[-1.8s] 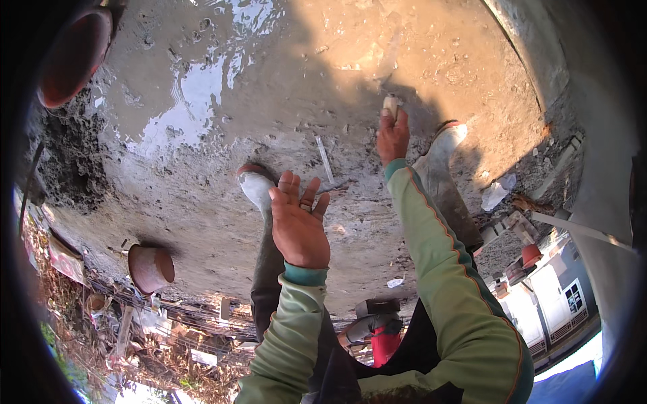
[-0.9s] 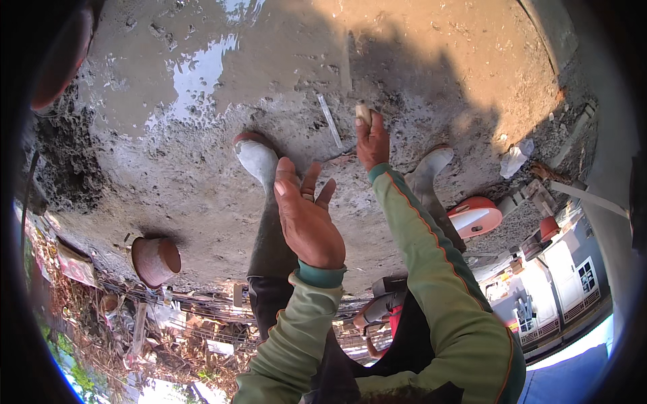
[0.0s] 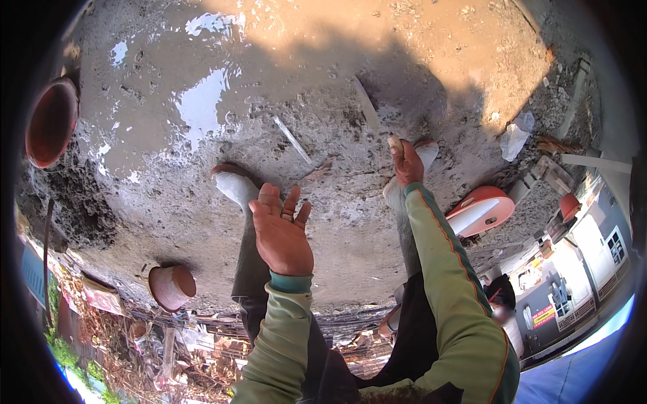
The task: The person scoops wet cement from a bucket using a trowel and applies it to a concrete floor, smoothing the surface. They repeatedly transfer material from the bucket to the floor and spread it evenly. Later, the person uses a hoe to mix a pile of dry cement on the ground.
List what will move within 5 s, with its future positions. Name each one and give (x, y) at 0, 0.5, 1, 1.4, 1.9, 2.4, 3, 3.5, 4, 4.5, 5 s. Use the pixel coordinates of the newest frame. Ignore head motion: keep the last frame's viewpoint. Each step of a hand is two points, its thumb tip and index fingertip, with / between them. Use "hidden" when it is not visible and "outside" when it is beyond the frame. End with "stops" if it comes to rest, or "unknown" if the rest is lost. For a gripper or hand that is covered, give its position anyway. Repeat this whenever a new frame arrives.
steel trowel with pale handle: (372, 117) (386, 31) outside (464, 46) (189, 166) (301, 118) (325, 136) (307, 112) (345, 83) (155, 64) outside
left hand: (250, 202)/(269, 185) (254, 193)/(274, 177) (256, 193)/(279, 176) (242, 200)/(271, 179) (221, 230)/(210, 189) (195, 240)/(198, 195) (249, 231)/(255, 184) (289, 213)/(281, 177) (250, 222)/(244, 191) (187, 233)/(197, 199) (188, 228)/(206, 190)
right hand: (395, 149)/(400, 142) (415, 70)/(422, 67) (389, 15)/(397, 14) (451, 69)/(456, 77) (219, 168)/(226, 155) (288, 182)/(297, 170) (341, 167)/(349, 160) (340, 143)/(345, 135) (360, 127)/(370, 118) (179, 70)/(190, 57) (318, 19)/(325, 15)

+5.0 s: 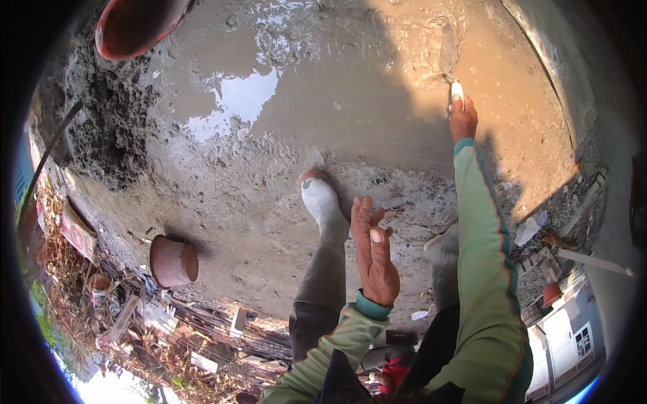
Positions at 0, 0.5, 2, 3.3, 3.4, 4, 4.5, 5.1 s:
steel trowel with pale handle: (449, 63) (469, 58) (496, 181) hidden hidden hidden hidden hidden
left hand: (374, 232)/(366, 200) (409, 231)/(393, 203) (435, 227)/(413, 204) (292, 384)/(294, 363) (283, 382)/(286, 361) (236, 378)/(233, 365) (159, 345)/(162, 331) unknown
right hand: (454, 97)/(455, 94) (470, 86)/(474, 86) (485, 212)/(491, 214) (480, 324)/(482, 307) (490, 324)/(493, 302) (407, 344)/(405, 340) (358, 380)/(356, 379) (223, 323)/(226, 317)

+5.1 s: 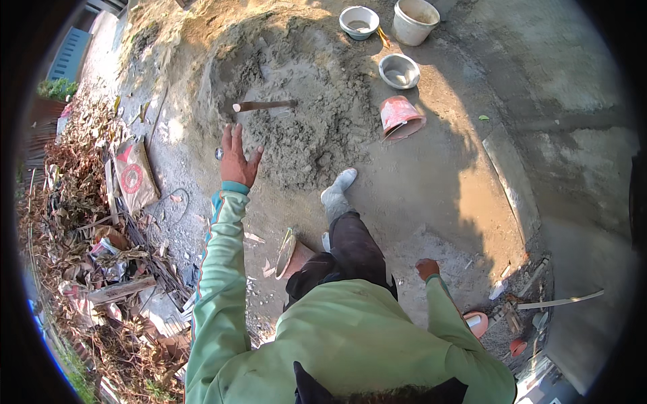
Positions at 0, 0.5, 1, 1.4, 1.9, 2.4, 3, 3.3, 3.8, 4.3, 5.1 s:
hoe with long wooden handle: (267, 105) (259, 115) (271, 105) (273, 108) (272, 111) (269, 119) (291, 147) (285, 75) (256, 121) (290, 120) (277, 110)
left hand: (259, 148)/(238, 125) (237, 117)/(232, 117) (242, 97)/(237, 97) (243, 106)/(232, 107) (242, 117)/(240, 113) (243, 136)/(241, 128) (257, 209)/(254, 203) (245, 139)/(242, 133) (253, 162)/(250, 160) (273, 196)/(270, 191) (252, 148)/(251, 147)
right hand: (417, 266)/(418, 265) (363, 168)/(364, 167) (357, 155)/(361, 156) (356, 158)/(362, 162) (405, 123)/(409, 119) (306, 135)/(306, 143) (265, 146)/(269, 146) (245, 71)/(253, 68) (241, 121)/(247, 118) (255, 126)/(261, 123) (259, 113)/(265, 108)

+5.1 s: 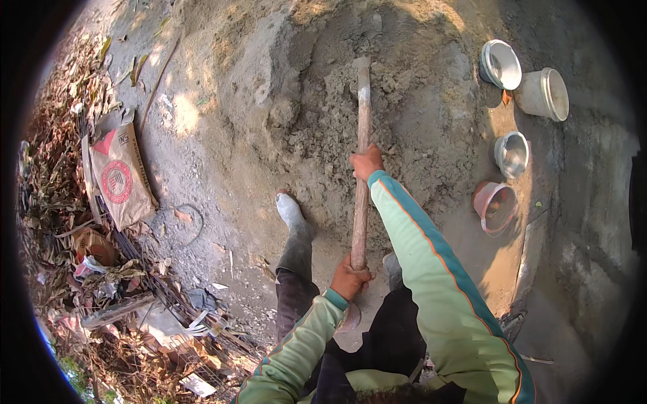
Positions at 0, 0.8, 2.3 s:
hoe with long wooden handle: (363, 141) (383, 82) (425, 203)
left hand: (375, 275)/(366, 263) (357, 195)/(347, 179) (395, 339)/(387, 324)
right hand: (353, 159)/(362, 152) (368, 82)/(378, 79) (402, 239)/(410, 233)

